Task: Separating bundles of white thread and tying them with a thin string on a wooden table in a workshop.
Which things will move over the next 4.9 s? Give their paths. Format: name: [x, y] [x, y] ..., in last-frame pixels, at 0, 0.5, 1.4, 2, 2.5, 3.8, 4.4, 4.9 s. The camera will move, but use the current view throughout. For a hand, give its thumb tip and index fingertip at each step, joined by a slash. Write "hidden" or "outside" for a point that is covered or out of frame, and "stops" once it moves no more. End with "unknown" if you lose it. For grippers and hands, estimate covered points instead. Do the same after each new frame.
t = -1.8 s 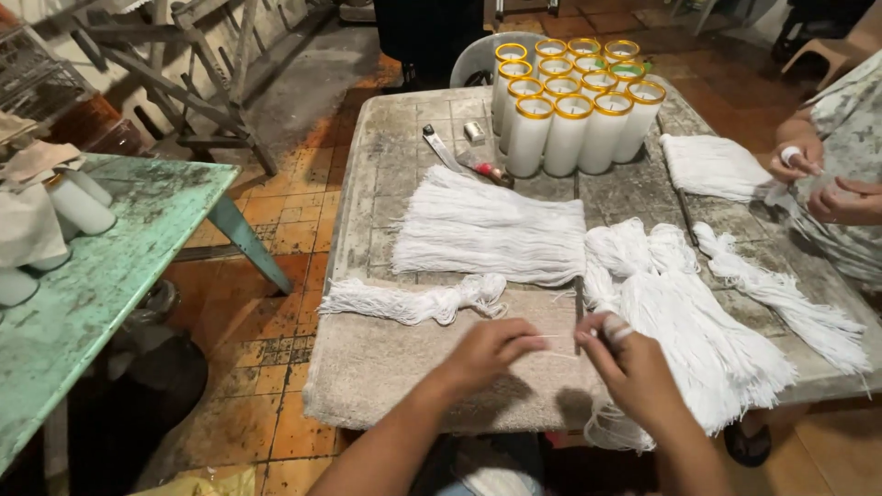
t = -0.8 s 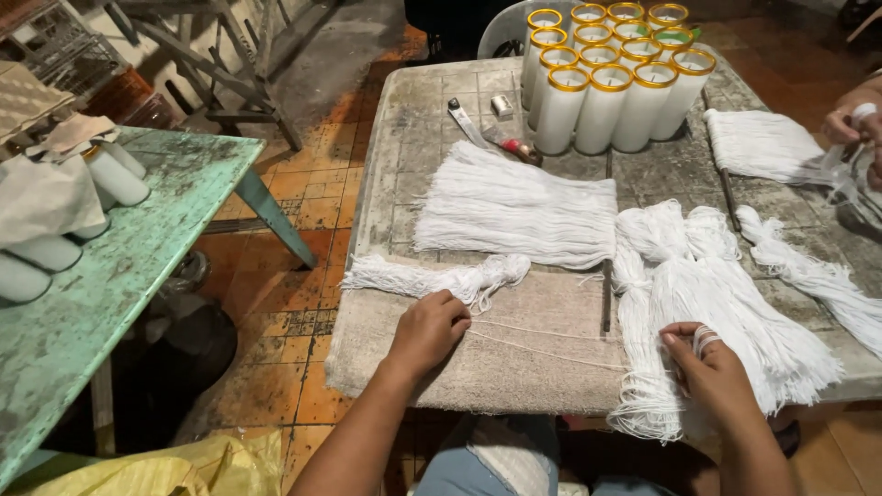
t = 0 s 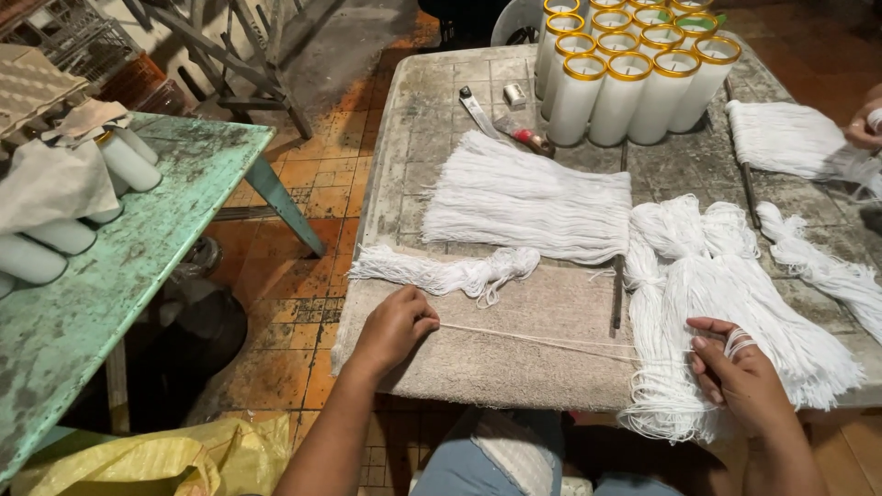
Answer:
bunch of looped white threads: [675, 393] [700, 392] [634, 367] [613, 342] [620, 343] [609, 358] [607, 337] [717, 392]
single white thread strand: [551, 342] [574, 329] [564, 340] [557, 330] [557, 333] hidden hidden hidden
left hand: [440, 322]/[435, 323] [439, 328]/[434, 327] [559, 343]/[554, 339] [550, 328]/[549, 322] [552, 335]/[549, 333] [478, 300]/[473, 306] [486, 276]/[491, 260] [505, 293]/[511, 277]
right hand: [698, 340]/[689, 325] [726, 335]/[760, 311] [576, 351]/[589, 316] [561, 339]/[556, 341] [567, 339]/[568, 334] [518, 313]/[509, 309] [586, 286]/[571, 290] [761, 367]/[744, 324]

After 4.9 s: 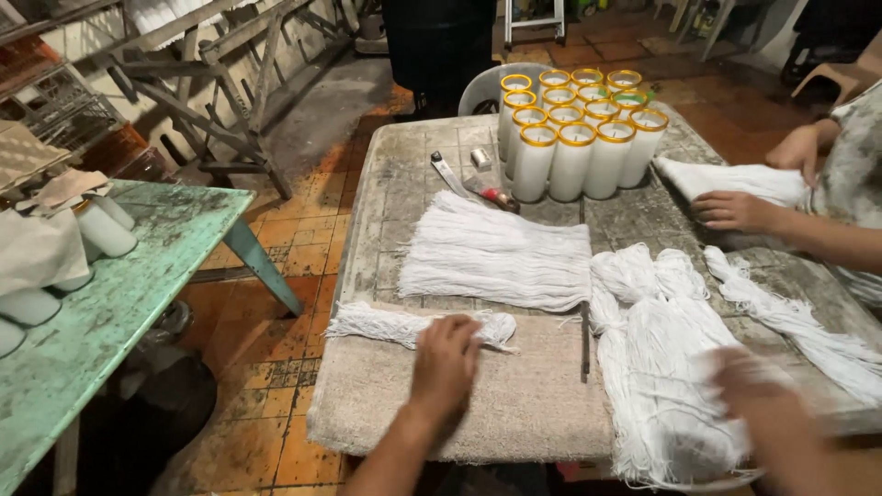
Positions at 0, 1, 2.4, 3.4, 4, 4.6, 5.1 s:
bunch of looped white threads: [689, 434] [653, 445] [677, 444] [581, 425] [625, 420] [584, 416] [607, 406]
single white thread strand: [593, 372] [529, 380] [568, 387] [525, 412] [564, 396] [536, 404] [561, 396]
left hand: [480, 345]/[486, 330] [410, 366]/[410, 368] [443, 397]/[441, 395] [533, 426]/[540, 406] [497, 422]/[513, 415] [540, 404]/[552, 379] [556, 400]/[559, 397]
right hand: [724, 406]/[704, 365] [662, 377]/[657, 379] [733, 381]/[724, 378] [532, 421]/[532, 407] [626, 374]/[633, 378] [551, 411]/[547, 404] [569, 398]/[570, 392]

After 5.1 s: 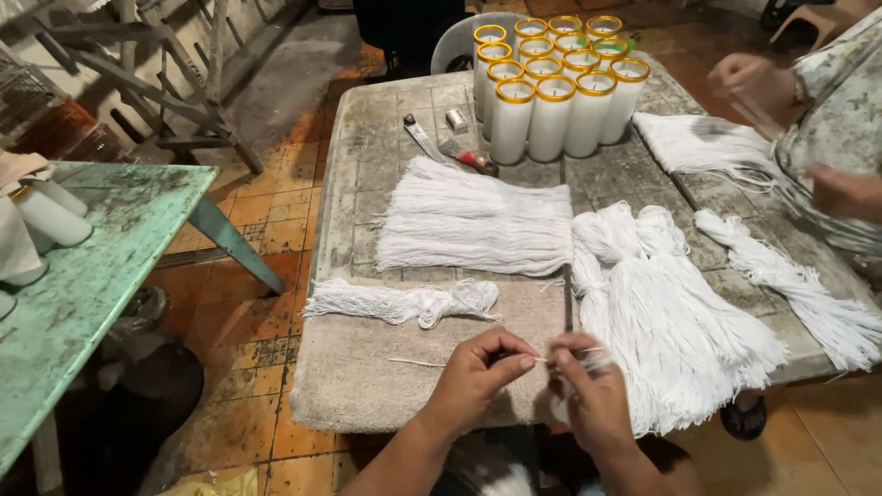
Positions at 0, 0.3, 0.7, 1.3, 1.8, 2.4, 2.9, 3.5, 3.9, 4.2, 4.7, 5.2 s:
bunch of looped white threads: [586, 365] [554, 378] [585, 362] [571, 377] [553, 398] [604, 311] [507, 302] [501, 310] [519, 303] [633, 346] [574, 361] [624, 388]
single white thread strand: [540, 360] [524, 356] [534, 355] [539, 359] [530, 380] hidden hidden hidden hidden hidden hidden hidden
single white thread strand: hidden hidden hidden hidden hidden hidden hidden hidden hidden [547, 329] [537, 362] [513, 335]
left hand: [535, 365]/[537, 361] [524, 359]/[525, 354] [528, 364]/[526, 360] [526, 359]/[525, 356] [533, 371]/[534, 375] [475, 305]/[476, 298] [475, 307]/[472, 303] [470, 298]/[470, 299] [475, 302]/[473, 299] [472, 304]/[474, 289] [533, 329]/[543, 306] [419, 341]/[418, 355]
right hand: [549, 360]/[550, 355] [530, 361]/[528, 365] [542, 354]/[537, 360] [566, 354]/[560, 365] [522, 431]/[523, 421] [571, 302]/[569, 289] [472, 318]/[471, 303] [471, 326]/[473, 323] [487, 305]/[487, 310] [682, 270]/[665, 278] [559, 373]/[552, 380] [626, 332]/[623, 333]

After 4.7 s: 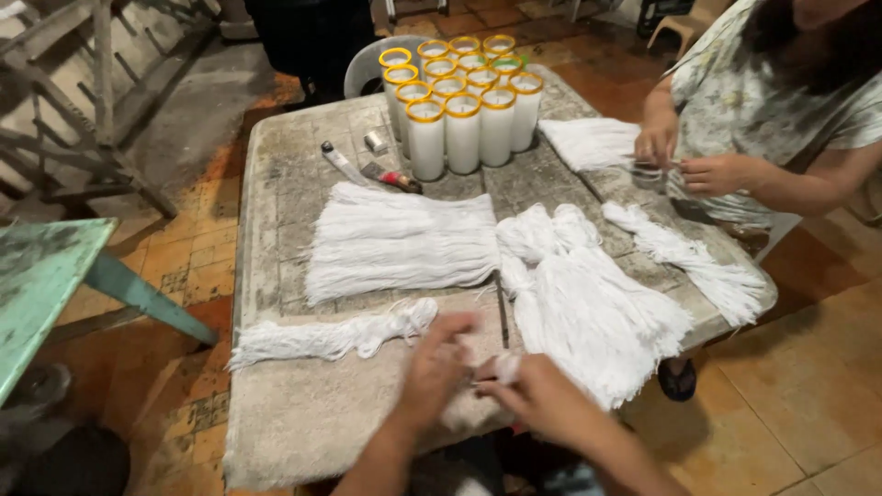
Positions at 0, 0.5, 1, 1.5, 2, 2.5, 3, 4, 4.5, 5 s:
bunch of looped white threads: [507, 369] [561, 384] [558, 388] [560, 395] [581, 384] [484, 391] [483, 387] [500, 365] [456, 404] [642, 309]
single white thread strand: [471, 378] [450, 353] [442, 363] [448, 367] [470, 363] [441, 390] [454, 385] [452, 366] [447, 381] hidden
left hand: [461, 346]/[470, 322] [354, 378]/[356, 393] [322, 389]/[321, 390] [342, 403]/[340, 407] [343, 407]/[340, 407] [459, 386]/[466, 356] [456, 390]/[453, 389] [448, 371]/[445, 369] [450, 369]/[454, 370] [411, 320]/[407, 304]
right hand: [495, 385]/[489, 392] [555, 330]/[553, 332] [552, 322]/[552, 329] [549, 325]/[548, 333] [603, 321]/[591, 319] [461, 393]/[462, 386] [462, 373]/[452, 379] [455, 374]/[454, 367] [433, 443]/[427, 374] [641, 280]/[634, 295]

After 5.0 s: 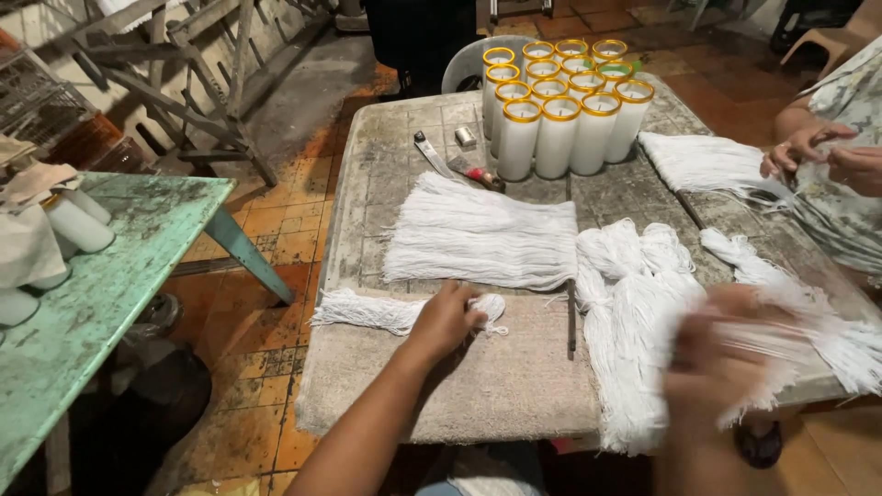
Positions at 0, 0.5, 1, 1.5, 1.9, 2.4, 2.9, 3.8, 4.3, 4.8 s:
bunch of looped white threads: [751, 344] [597, 377] [537, 320] [746, 352] [624, 369] [624, 392] [624, 400] [636, 409] [712, 378] [579, 408]
single white thread strand: hidden hidden hidden [604, 328] [552, 328] [516, 347] [506, 357] [523, 376] [535, 379] [520, 380]
left hand: [483, 312]/[480, 297] [479, 315]/[475, 304] [478, 314]/[476, 306] [474, 308]/[472, 303] [494, 309]/[504, 298] [420, 351]/[425, 369] [382, 355]/[382, 353] [429, 386]/[423, 384] [433, 386]/[429, 382] [519, 385]/[526, 373]
right hand: [755, 313]/[744, 327] [492, 319]/[494, 317] [511, 317]/[507, 322] [834, 305]/[831, 314] [619, 329]/[607, 355] [630, 343]/[630, 345] [638, 342]/[639, 348] [657, 350]/[662, 343] [696, 339]/[725, 329] [529, 388]/[534, 361]

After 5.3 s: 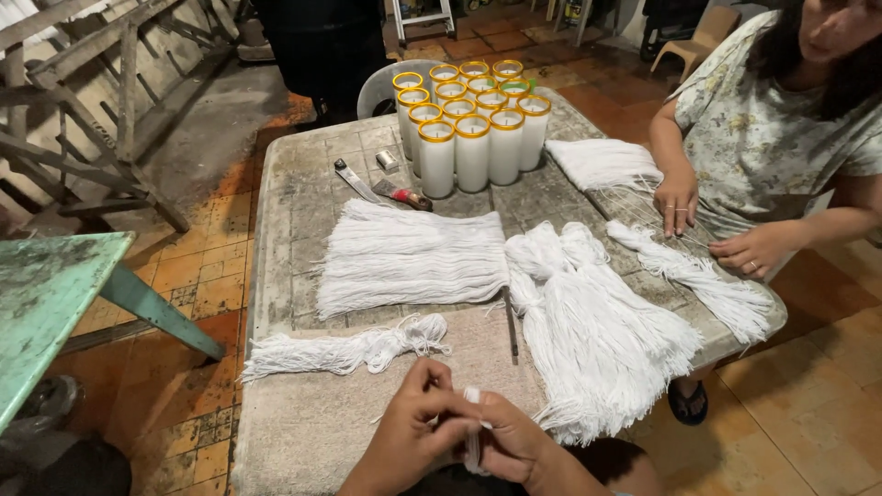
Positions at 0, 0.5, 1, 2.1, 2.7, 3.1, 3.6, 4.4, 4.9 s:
bunch of looped white threads: [473, 427] [508, 379] [506, 384] [522, 331] [535, 396] [459, 328] [493, 348] [505, 397] [492, 381]
single white thread strand: [462, 420] [465, 384] [462, 380] hidden hidden hidden hidden hidden hidden
single white thread strand: hidden hidden hidden hidden hidden hidden [452, 325] [471, 386] [451, 408]
left hand: [474, 419]/[478, 411] [460, 390]/[458, 388] [455, 381]/[454, 384] [413, 345]/[418, 342] [410, 344]/[411, 327] [411, 346]/[407, 319] [413, 349]/[405, 316] [486, 390]/[492, 335] [440, 392]/[440, 348]
right hand: [449, 403]/[437, 411] [470, 379]/[469, 384] [478, 373]/[475, 380] [478, 325]/[475, 314] [422, 344]/[428, 342] [432, 340]/[430, 342] [476, 307]/[471, 305] [482, 387]/[465, 386] [466, 401]/[476, 378]

